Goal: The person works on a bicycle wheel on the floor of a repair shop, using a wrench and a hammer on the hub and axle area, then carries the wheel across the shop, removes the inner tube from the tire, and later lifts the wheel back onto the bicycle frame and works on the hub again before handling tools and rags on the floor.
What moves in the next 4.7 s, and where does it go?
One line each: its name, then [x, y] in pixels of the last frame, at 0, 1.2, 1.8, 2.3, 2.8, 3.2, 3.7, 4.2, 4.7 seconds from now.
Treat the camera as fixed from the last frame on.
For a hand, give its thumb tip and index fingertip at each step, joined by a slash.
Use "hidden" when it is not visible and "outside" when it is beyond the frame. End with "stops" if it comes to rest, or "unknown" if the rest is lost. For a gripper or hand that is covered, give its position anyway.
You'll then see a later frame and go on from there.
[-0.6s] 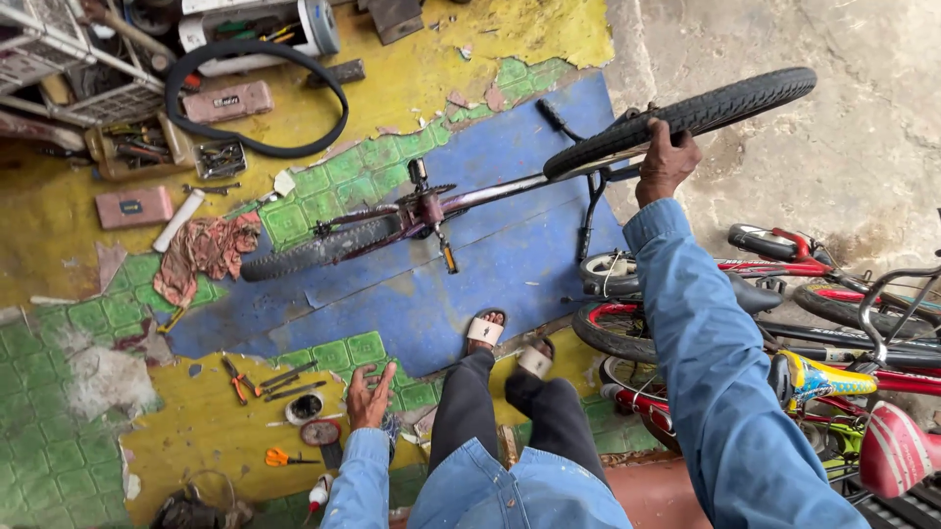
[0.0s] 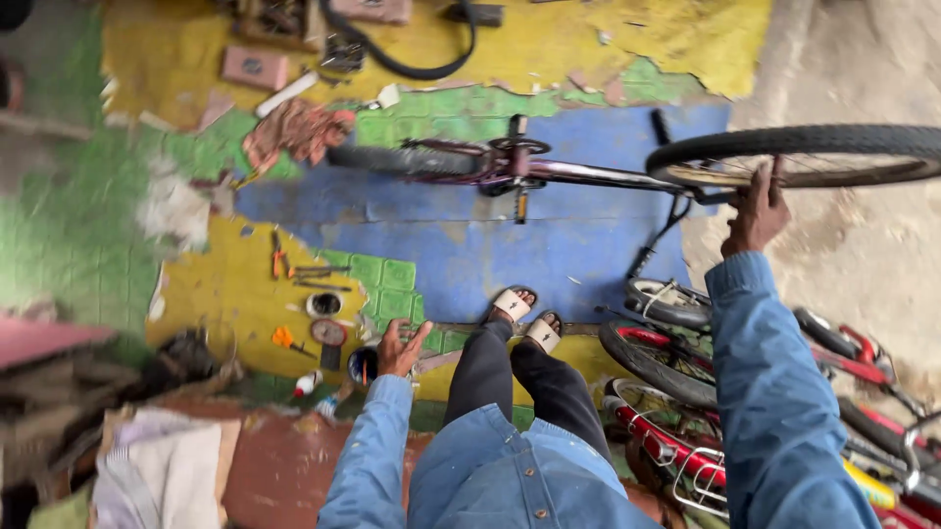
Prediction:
bicycle front wheel with black tire: [801, 156] [808, 159] [810, 158] [786, 152] [731, 163] [731, 163] [731, 163] hidden hidden
left hand: [433, 320]/[408, 315] [434, 349]/[416, 349] [438, 349]/[421, 348] [435, 359]/[419, 364] [392, 352]/[377, 358] [335, 302]/[327, 305] [268, 217]/[255, 222] [238, 164]/[228, 169] [221, 85]/[212, 80]
right hand: [769, 157]/[750, 172] [841, 126]/[838, 138] [821, 124]/[819, 138] [773, 115]/[767, 133] [675, 144]/[678, 159] [561, 156]/[572, 167] [495, 146]/[511, 161] [459, 146]/[472, 158] [412, 226]/[420, 237]

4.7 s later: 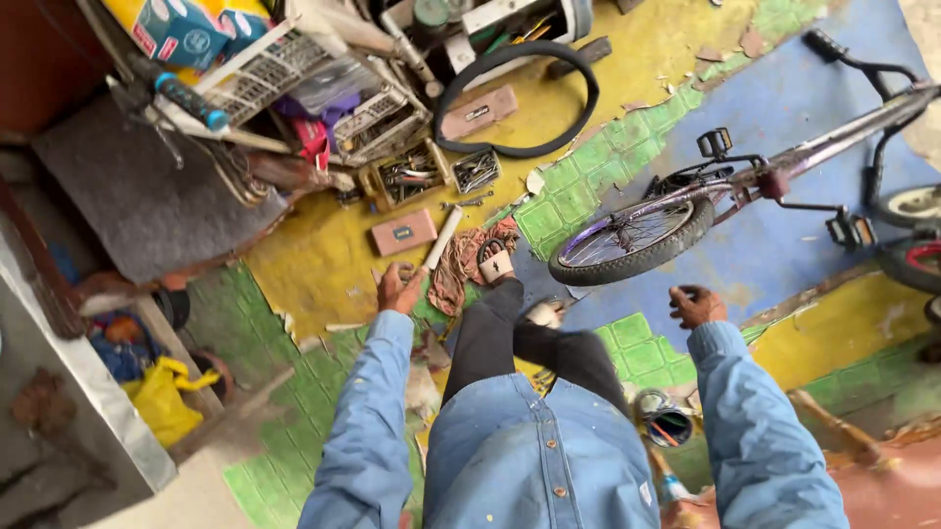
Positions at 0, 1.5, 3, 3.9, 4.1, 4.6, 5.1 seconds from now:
yellow utility knife: [449, 324] [449, 324] [499, 232] [499, 223] [495, 223] [401, 144] [395, 162]
stained reddish rag: [465, 262] [465, 262] [465, 262] [465, 262] [465, 262] [476, 243] [475, 243]
left hand: [428, 267]/[411, 266] [409, 267]/[396, 252] [508, 226]/[512, 227] [503, 221]/[507, 220] [500, 217]/[503, 217] [406, 144]/[403, 133] [428, 203]/[420, 184]
right hand: [669, 283]/[670, 286] [494, 353]/[503, 355] [502, 228]/[507, 228] [492, 231]/[490, 222] [486, 229]/[491, 219] [493, 249]/[495, 238] [492, 247]/[503, 231]

